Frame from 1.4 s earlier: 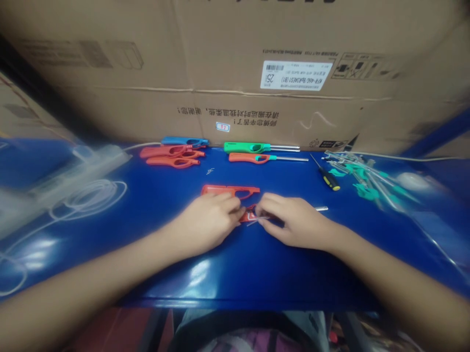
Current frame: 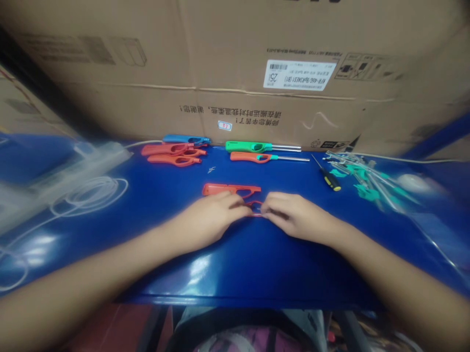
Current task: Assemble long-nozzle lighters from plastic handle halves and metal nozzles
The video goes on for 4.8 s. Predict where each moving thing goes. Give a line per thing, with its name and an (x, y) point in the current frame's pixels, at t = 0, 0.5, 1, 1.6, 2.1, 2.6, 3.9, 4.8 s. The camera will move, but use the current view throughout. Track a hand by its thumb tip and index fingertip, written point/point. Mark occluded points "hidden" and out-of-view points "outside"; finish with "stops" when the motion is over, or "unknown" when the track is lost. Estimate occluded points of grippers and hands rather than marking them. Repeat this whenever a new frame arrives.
left hand: (236, 217)/(252, 215) (234, 216)/(254, 214) (234, 216)/(253, 215) (240, 215)/(249, 212) (240, 214)/(250, 206) (241, 214)/(248, 207) (243, 220)/(252, 213) (246, 221)/(259, 214)
right hand: (265, 213)/(263, 218) (266, 215)/(262, 217) (267, 217)/(261, 219) (269, 220)/(264, 221) (341, 178)/(338, 168) (330, 171)/(329, 172) (273, 214)/(269, 216) (272, 207)/(269, 209)

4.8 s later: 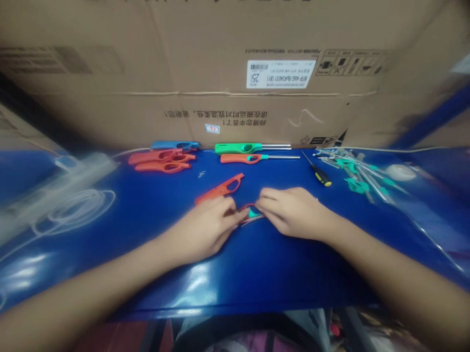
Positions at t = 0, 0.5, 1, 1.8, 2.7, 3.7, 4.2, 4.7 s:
red lighter body with metal nozzle: (249, 216) (259, 217) (257, 220) (242, 221) (246, 222) stops
green plastic trigger: (253, 213) (257, 217) (261, 219) (249, 219) stops
small clear gas canister: hidden hidden (315, 157) (233, 203) (239, 209) (242, 214) stops
left hand: (238, 224)/(251, 216) (237, 224)/(252, 216) (243, 228)/(254, 203) (238, 201)/(239, 192) (242, 214)/(242, 208) (242, 215)/(249, 211) stops
right hand: (264, 208)/(262, 210) (329, 166)/(331, 162) (314, 162)/(314, 163) (260, 233)/(257, 232) (255, 217)/(258, 215) (247, 215)/(248, 216) stops

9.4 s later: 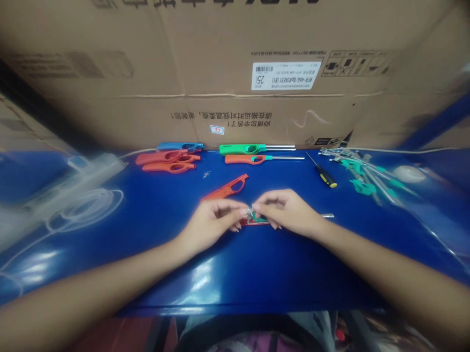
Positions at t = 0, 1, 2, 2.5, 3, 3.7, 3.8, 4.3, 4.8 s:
small clear gas canister: (248, 212) (241, 214) (239, 215) (236, 215) (236, 216) (239, 218) (239, 218) (239, 218) (243, 220)
left hand: (248, 212)/(251, 210) (243, 214)/(247, 213) (236, 217)/(239, 216) (231, 219)/(231, 217) (231, 219)/(231, 218) (234, 221)/(239, 219) (234, 221)/(239, 219) (235, 222)/(241, 219) (239, 227)/(246, 223)
right hand: (250, 209)/(256, 215) (259, 203)/(258, 206) (265, 224)/(264, 221) (266, 219)/(265, 222) (266, 217)/(266, 220) (263, 218)/(266, 219) (264, 217)/(265, 218) (262, 214)/(266, 215) (262, 216)/(272, 218)

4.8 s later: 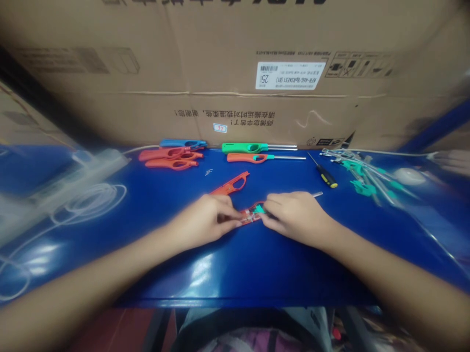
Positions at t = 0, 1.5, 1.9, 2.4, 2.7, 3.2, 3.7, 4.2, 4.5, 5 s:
red plastic handle half: (229, 187) (229, 187) (229, 187) (229, 187) (229, 187) (226, 188) (247, 199) (248, 206) stops
small clear gas canister: (244, 217) (247, 220) (247, 220) (245, 216) (241, 211) (238, 209) hidden hidden hidden hidden
left hand: (240, 224)/(247, 220) (244, 226)/(250, 223) (245, 225)/(249, 222) (239, 220)/(245, 217) (234, 212)/(237, 206) (214, 198)/(223, 186) (235, 199)/(242, 195) (234, 215)/(242, 203) stops
right hand: (263, 214)/(272, 216) (280, 215)/(278, 217) (276, 238)/(253, 219) (270, 235)/(250, 213) (271, 215)/(257, 203) (266, 211)/(258, 196) (266, 206)/(256, 184) (266, 213)/(262, 205) stops

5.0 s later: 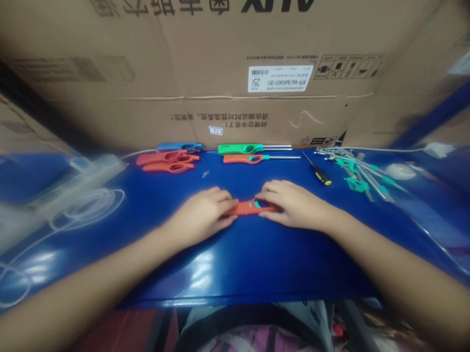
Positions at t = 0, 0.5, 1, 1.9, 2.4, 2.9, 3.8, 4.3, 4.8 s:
red lighter body with metal nozzle: (248, 210) (250, 206) (250, 204) (250, 201) (248, 188) (249, 195) (249, 203) (259, 207) (262, 207)
red plastic handle half: (245, 206) (247, 203) (246, 200) (246, 198) (242, 187) (243, 193) (245, 201) (251, 206) (254, 206)
green plastic trigger: (257, 204) (257, 204) (257, 203) hidden hidden hidden hidden (263, 208) (270, 207)
black and yellow screwdriver: (320, 174) (320, 174) (320, 174) (320, 174) (320, 174) (320, 174) (320, 174) (319, 170) (278, 172)
left hand: (234, 216)/(238, 207) (237, 211)/(235, 207) (239, 213)/(238, 198) (235, 211)/(228, 207) (230, 200)/(229, 193) (233, 207)/(234, 200) (240, 213)/(239, 201) (235, 213)/(240, 201) (243, 216)/(246, 203)
right hand: (263, 214)/(256, 202) (261, 208)/(265, 207) (265, 198)/(269, 201) (264, 203)/(261, 199) (277, 190)/(274, 177) (275, 192)/(270, 190) (269, 202)/(271, 202) (313, 172)/(319, 165) (273, 170)/(263, 163)

